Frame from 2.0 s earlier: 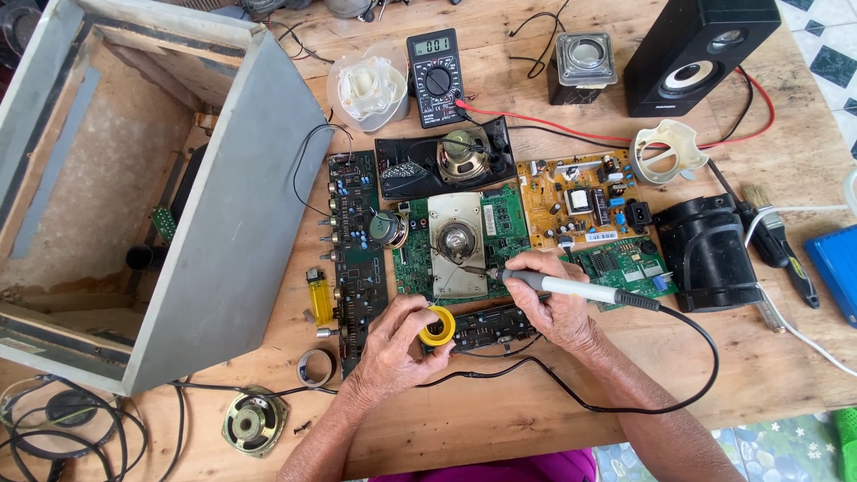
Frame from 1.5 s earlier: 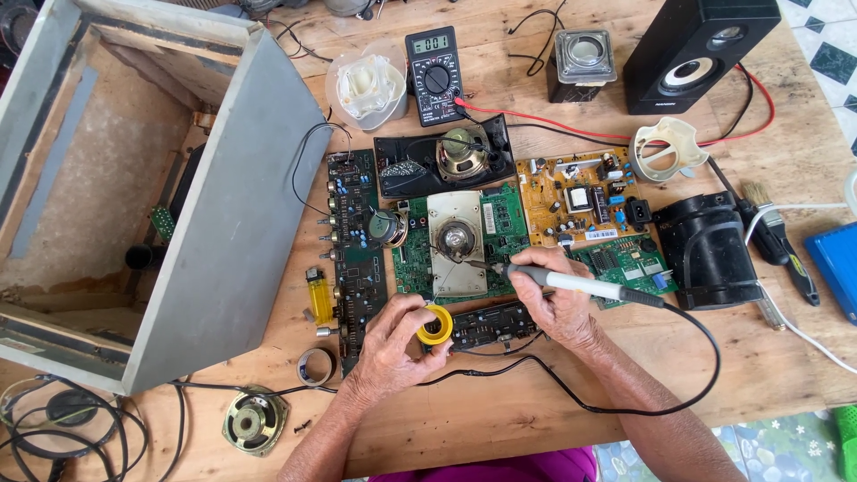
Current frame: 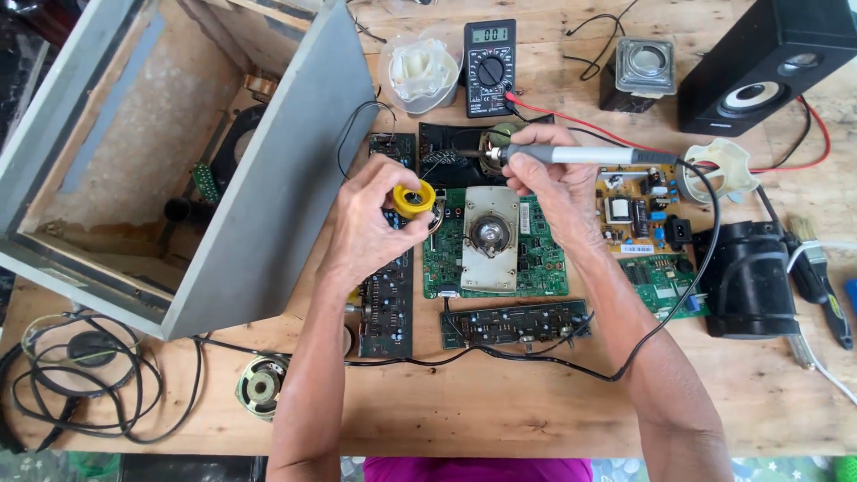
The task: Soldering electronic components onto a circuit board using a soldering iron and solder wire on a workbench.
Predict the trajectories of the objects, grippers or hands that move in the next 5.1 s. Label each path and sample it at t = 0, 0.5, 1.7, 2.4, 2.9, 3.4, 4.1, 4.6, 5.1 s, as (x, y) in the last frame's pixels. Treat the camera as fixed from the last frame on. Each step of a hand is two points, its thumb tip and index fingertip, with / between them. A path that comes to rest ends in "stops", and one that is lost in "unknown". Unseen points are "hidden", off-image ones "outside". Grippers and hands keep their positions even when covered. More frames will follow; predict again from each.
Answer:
grey and white soldering iron: (562, 155) (533, 169) (528, 172) stops
right hand: (512, 154)/(515, 141) (490, 165)/(498, 151) stops

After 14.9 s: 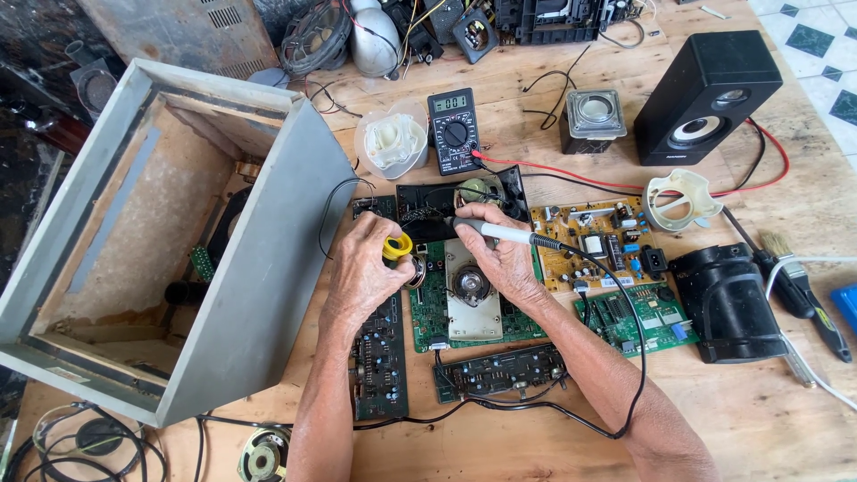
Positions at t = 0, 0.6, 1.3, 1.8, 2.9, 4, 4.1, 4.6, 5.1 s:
grey and white soldering iron: (487, 229) (488, 229) (489, 229) (490, 231) (491, 232) (544, 220) (554, 221) (603, 219) (547, 209)
yellow solder wire spool: (396, 245) (396, 247) (396, 243) (394, 242) (390, 241) (391, 345) (399, 339) (395, 307) (369, 313)
left hand: (405, 261)/(397, 240) (407, 262)/(399, 241) (406, 258)/(397, 237) (404, 254)/(396, 233) (402, 255)/(393, 231) (404, 352)/(391, 336) (415, 349)/(399, 330) (409, 312)/(393, 291) (391, 320)/(368, 300)
right hand: (458, 225)/(457, 215) (458, 225)/(458, 215) (459, 226)/(458, 215) (459, 225)/(458, 214) (460, 225)/(459, 214) (514, 213)/(501, 204) (514, 222)/(511, 204) (561, 211)/(561, 200) (513, 196)/(506, 205)

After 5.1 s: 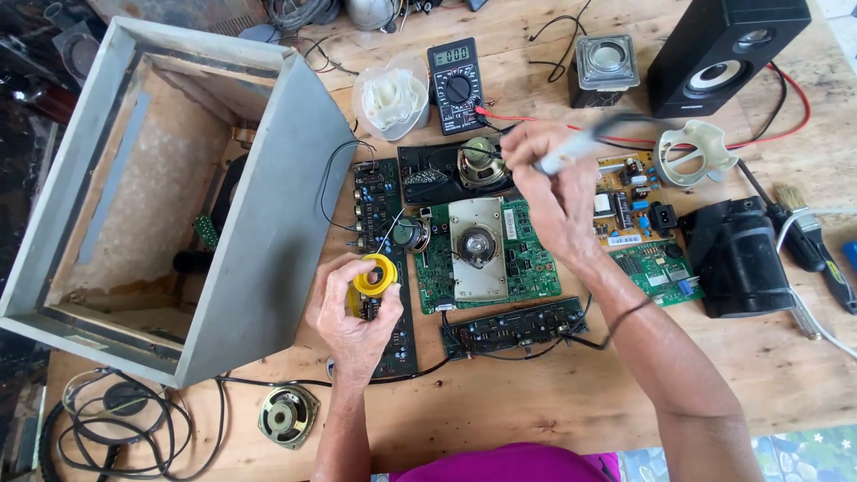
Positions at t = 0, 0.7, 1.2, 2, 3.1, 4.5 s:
grey and white soldering iron: (552, 163) (419, 137) (448, 114) (461, 129) (447, 162) (443, 166)
yellow solder wire spool: (374, 274) (363, 290) (367, 284) (378, 208) stops
left hand: (396, 281)/(371, 262) (384, 296)/(359, 276) (385, 290)/(365, 275) (393, 220)/(385, 198) stops
right hand: (516, 151)/(510, 160) (415, 152)/(417, 143) (433, 135)/(444, 121) (432, 123)/(429, 136) (420, 155)/(423, 159) (415, 159)/(417, 162)

